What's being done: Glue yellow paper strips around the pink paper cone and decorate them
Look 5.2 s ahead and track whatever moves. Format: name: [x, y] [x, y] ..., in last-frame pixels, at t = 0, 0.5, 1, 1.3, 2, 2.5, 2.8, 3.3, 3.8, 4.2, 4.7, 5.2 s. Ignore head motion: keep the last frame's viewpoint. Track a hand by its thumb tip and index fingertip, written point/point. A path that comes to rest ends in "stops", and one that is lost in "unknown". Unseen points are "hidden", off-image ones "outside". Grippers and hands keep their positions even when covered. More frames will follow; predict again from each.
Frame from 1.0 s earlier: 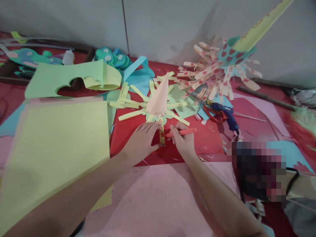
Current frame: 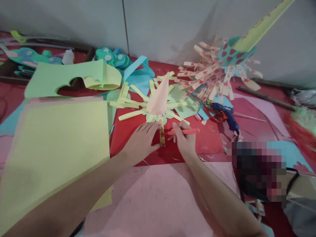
pink paper cone with yellow strips: [157, 103] [157, 103] [157, 103] [157, 103] [157, 103] [160, 97] [159, 96] [167, 89] [169, 101] [166, 108] stops
red marker pen: [184, 132] [183, 132] [183, 132] [183, 132] [206, 122] [217, 120] [220, 120] [229, 122] [233, 125] [222, 123] [194, 124] [192, 126]
left hand: [159, 143]/[161, 132] [159, 143]/[161, 132] [159, 143]/[161, 133] [158, 143]/[161, 132] [158, 131]/[158, 128] [168, 103]/[158, 85] [163, 98]/[158, 85] [170, 95]/[172, 57] [174, 103]/[179, 67] [167, 106]/[170, 91] [167, 138]/[165, 136] [164, 138]/[164, 130]
right hand: [174, 122]/[179, 134] [173, 124]/[178, 135] [173, 123]/[179, 135] [173, 123]/[179, 134] [199, 113]/[200, 123] [210, 111]/[211, 120] [211, 111]/[211, 120] [227, 109]/[223, 121] [231, 112]/[225, 123] [221, 110]/[212, 121] [188, 113]/[183, 122] [181, 118]/[182, 122]

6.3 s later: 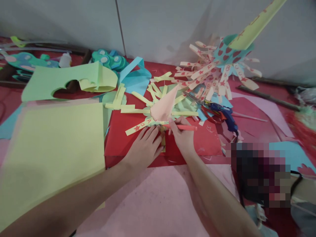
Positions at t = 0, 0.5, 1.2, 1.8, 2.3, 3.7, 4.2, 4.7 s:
left hand: [161, 145]/[162, 135] [162, 145]/[162, 136] [162, 144]/[162, 135] [161, 144]/[162, 135] [161, 144]/[162, 135] [161, 147]/[158, 148] stops

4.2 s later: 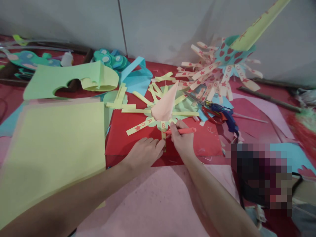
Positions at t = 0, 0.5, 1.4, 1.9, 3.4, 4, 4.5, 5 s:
red marker pen: [181, 131] [181, 131] [180, 128] [176, 128] [184, 130] [179, 133] stops
left hand: [161, 147]/[159, 147] [161, 147]/[158, 148] [166, 147]/[163, 144] [162, 144]/[161, 138] [156, 147]/[158, 146] stops
right hand: [171, 123]/[177, 133] [171, 124]/[177, 134] [174, 122]/[172, 121] [168, 123]/[167, 122] [169, 122]/[174, 132] [164, 125]/[172, 136] [168, 125]/[174, 135] [165, 125]/[172, 136]

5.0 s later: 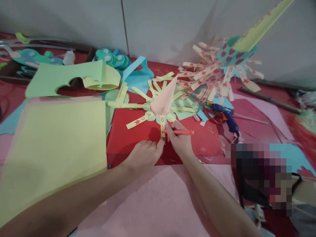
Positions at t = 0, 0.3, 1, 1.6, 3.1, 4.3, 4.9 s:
red marker pen: [180, 132] [180, 132] [180, 131] [180, 132] [180, 131] [191, 125] [186, 128]
left hand: [156, 146]/[158, 144] [156, 146]/[158, 144] [156, 146]/[158, 142] [157, 146]/[158, 144] [157, 145]/[158, 143] [163, 142]/[161, 133] [160, 137]/[153, 120]
right hand: [166, 124]/[173, 135] [166, 123]/[173, 134] [169, 124]/[175, 135] [165, 124]/[172, 135] [168, 124]/[173, 134] [184, 117]/[184, 116] [175, 123]/[177, 120]

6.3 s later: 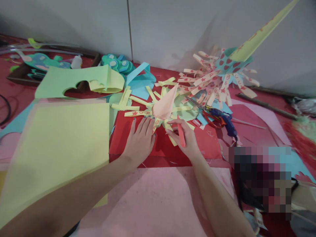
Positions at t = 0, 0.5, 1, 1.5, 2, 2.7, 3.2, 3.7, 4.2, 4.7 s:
red marker pen: [181, 134] [184, 132] [184, 132] [188, 134] [179, 134] [183, 134] [179, 134] [188, 132] [183, 127] [179, 128]
left hand: [153, 132]/[153, 120] [152, 132]/[150, 118] [153, 127]/[146, 111] [148, 120]/[141, 104] [164, 145]/[165, 131] [164, 145]/[164, 131] [164, 145]/[164, 131] [167, 153]/[168, 139] [168, 155]/[165, 140] [168, 155]/[165, 140]
right hand: [168, 130]/[170, 124] [172, 128]/[172, 123] [171, 128]/[173, 123] [178, 123]/[175, 122] [171, 126]/[168, 124] [174, 124]/[170, 122] [171, 126]/[167, 124] [180, 121]/[172, 121] [174, 121]/[176, 126] [169, 123]/[171, 127]

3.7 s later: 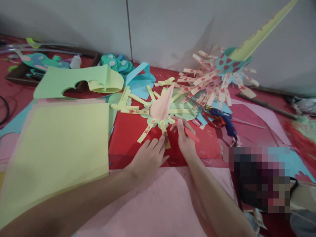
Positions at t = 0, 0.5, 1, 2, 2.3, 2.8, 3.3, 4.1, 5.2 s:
red marker pen: [188, 132] [183, 127] [179, 128] [179, 127] [181, 127] [183, 129] [181, 129] [187, 128] [191, 128]
left hand: [167, 153]/[167, 139] [167, 155]/[165, 140] [167, 155]/[165, 140] [168, 155]/[165, 140] [167, 155]/[166, 140] [167, 155]/[168, 145] [166, 154]/[167, 147] [169, 154]/[165, 141] [163, 142]/[156, 127]
right hand: [179, 121]/[172, 121] [174, 121]/[176, 126] [169, 123]/[171, 127] [169, 123]/[171, 128] [172, 121]/[174, 127] [174, 122]/[178, 132] [172, 123]/[176, 132] [179, 120]/[181, 130] [185, 120]/[182, 120]

